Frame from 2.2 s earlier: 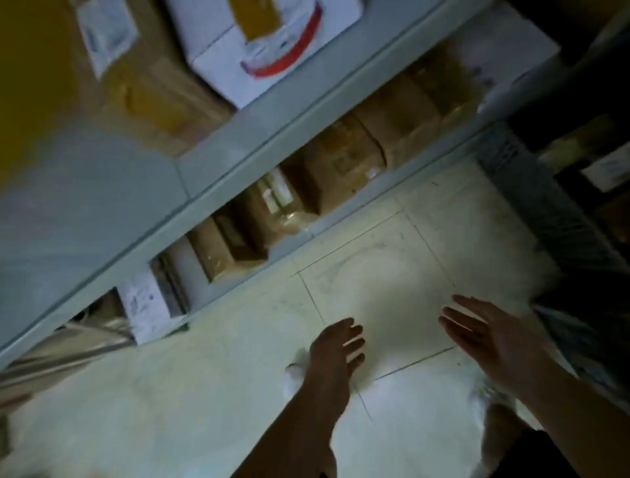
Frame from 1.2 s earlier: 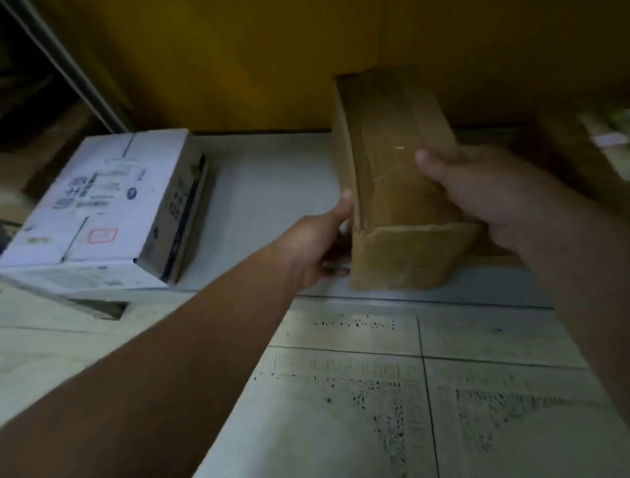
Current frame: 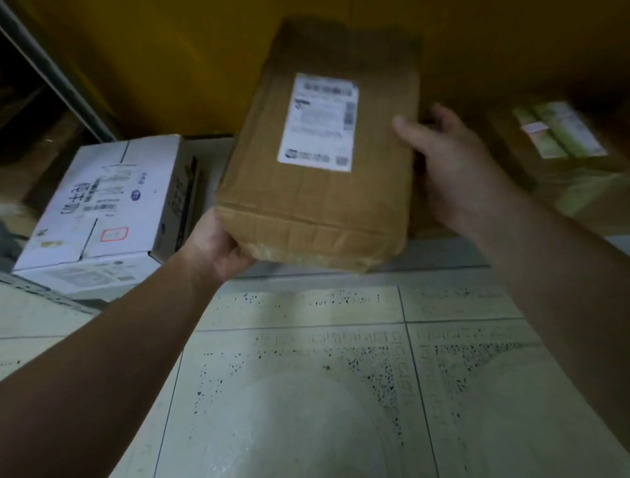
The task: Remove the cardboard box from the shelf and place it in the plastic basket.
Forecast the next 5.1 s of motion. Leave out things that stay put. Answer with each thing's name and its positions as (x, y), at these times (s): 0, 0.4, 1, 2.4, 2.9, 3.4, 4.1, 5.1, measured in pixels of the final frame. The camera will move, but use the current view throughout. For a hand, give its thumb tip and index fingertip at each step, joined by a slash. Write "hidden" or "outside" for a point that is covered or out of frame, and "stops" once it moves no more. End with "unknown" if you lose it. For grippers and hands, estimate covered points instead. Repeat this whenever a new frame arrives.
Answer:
long brown cardboard box with white label: (325, 148) (311, 183) (285, 185) stops
flat cardboard box with red-edged stickers: (425, 212) (425, 212) (443, 182) (497, 127) hidden hidden hidden hidden
left hand: (273, 186)/(287, 185) (242, 172)/(289, 181) (426, 151)/(422, 130) (421, 169)/(418, 167) unknown
right hand: (388, 117)/(414, 108) (357, 165)/(340, 176) (440, 207)/(450, 206) (509, 165)/(492, 144) unknown

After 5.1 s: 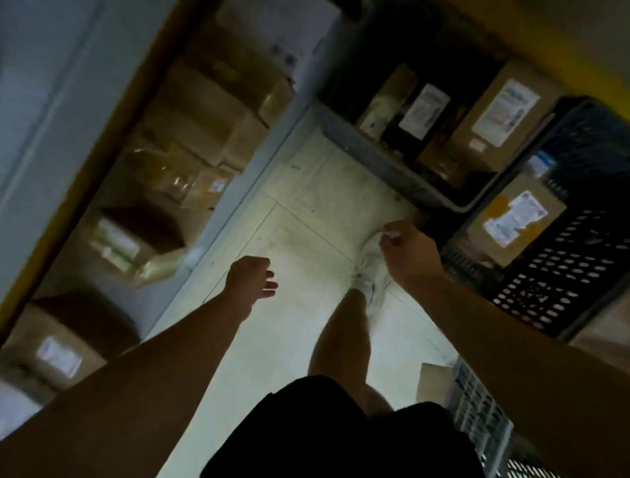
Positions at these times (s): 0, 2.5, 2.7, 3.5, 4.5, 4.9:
cardboard box with yellow-green tape: (133, 244) hidden (104, 279) stops
small flat cardboard box with red-edged stickers: (182, 215) (182, 215) (159, 221) (136, 230) (112, 231) (114, 184)
right hand: (386, 237)/(384, 228) (133, 264)/(137, 260) (154, 235)/(153, 221) (135, 234)/(135, 222) (126, 221)/(115, 198) unknown

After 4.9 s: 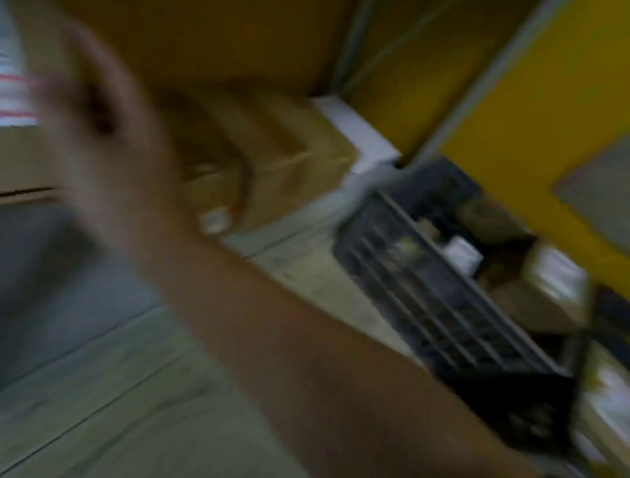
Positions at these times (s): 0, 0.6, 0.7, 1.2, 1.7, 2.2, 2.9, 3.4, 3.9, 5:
small flat cardboard box with red-edged stickers: (25, 108) outside outside (512, 224) (517, 217) hidden hidden hidden hidden hidden
cardboard box with orange printed tape: (207, 172) (207, 172) (207, 172) (207, 172) (207, 172) (207, 172) (180, 167) (90, 200) (42, 166) (54, 203)
large cardboard box with brown tape: (256, 153) (256, 153) (256, 153) (256, 153) (256, 153) (256, 153) (256, 153) (256, 153) (256, 153) (268, 145)
left hand: outside/(26, 242) (535, 263)/(504, 246) (578, 233)/(538, 220) (471, 232)/(455, 224) (461, 245)/(444, 234) (421, 209)/(423, 196) (146, 157)/(143, 184) outside/(1, 246) (42, 264)/outside (262, 124)/(236, 157)

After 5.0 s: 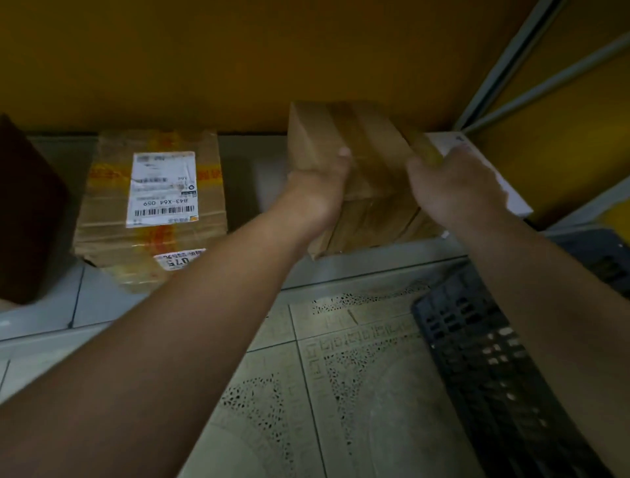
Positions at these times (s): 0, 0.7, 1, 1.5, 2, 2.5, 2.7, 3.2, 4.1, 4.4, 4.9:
large cardboard box with brown tape: (359, 172) (311, 96) (325, 80) (317, 79) (309, 81) (315, 86) (315, 103) (314, 108) (312, 101) (450, 166) outside
left hand: (347, 147)/(318, 178) (261, 158)/(247, 131) (256, 125)/(265, 117) (257, 99)/(281, 105) (268, 106)/(272, 108) (275, 114)/(287, 126) (277, 121)/(291, 139) (276, 121)/(290, 141) (271, 110)/(289, 133) unknown
right hand: (409, 157)/(419, 173) (376, 65)/(388, 105) (427, 33)/(396, 62) (413, 79)/(384, 87) (406, 89)/(393, 89) (408, 87)/(388, 93) (400, 97)/(373, 104) (393, 100)/(370, 108) (397, 96)/(372, 101) unknown

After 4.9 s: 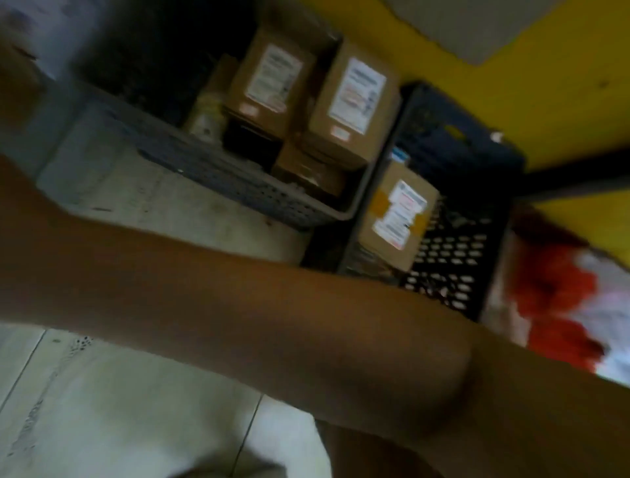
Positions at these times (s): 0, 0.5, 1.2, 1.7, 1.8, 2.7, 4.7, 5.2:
large cardboard box with brown tape: (166, 207) (510, 194) (466, 194) (504, 177) (488, 174) hidden hidden hidden
narrow cardboard box with yellow tape: outside outside outside outside outside outside outside (33, 58)

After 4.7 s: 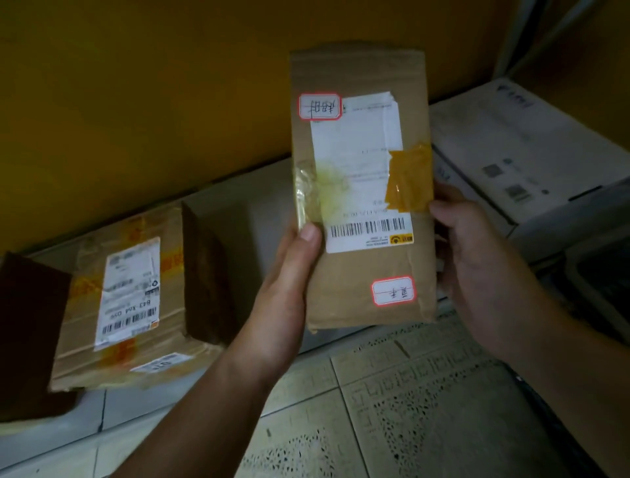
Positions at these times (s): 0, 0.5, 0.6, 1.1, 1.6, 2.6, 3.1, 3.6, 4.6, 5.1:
narrow cardboard box with yellow tape: (362, 187) (592, 240) outside outside outside outside stops
flat white product box: (522, 153) (522, 153) (522, 153) (522, 153) (522, 153) (522, 153) (507, 152) (477, 154) (377, 141) (435, 167)

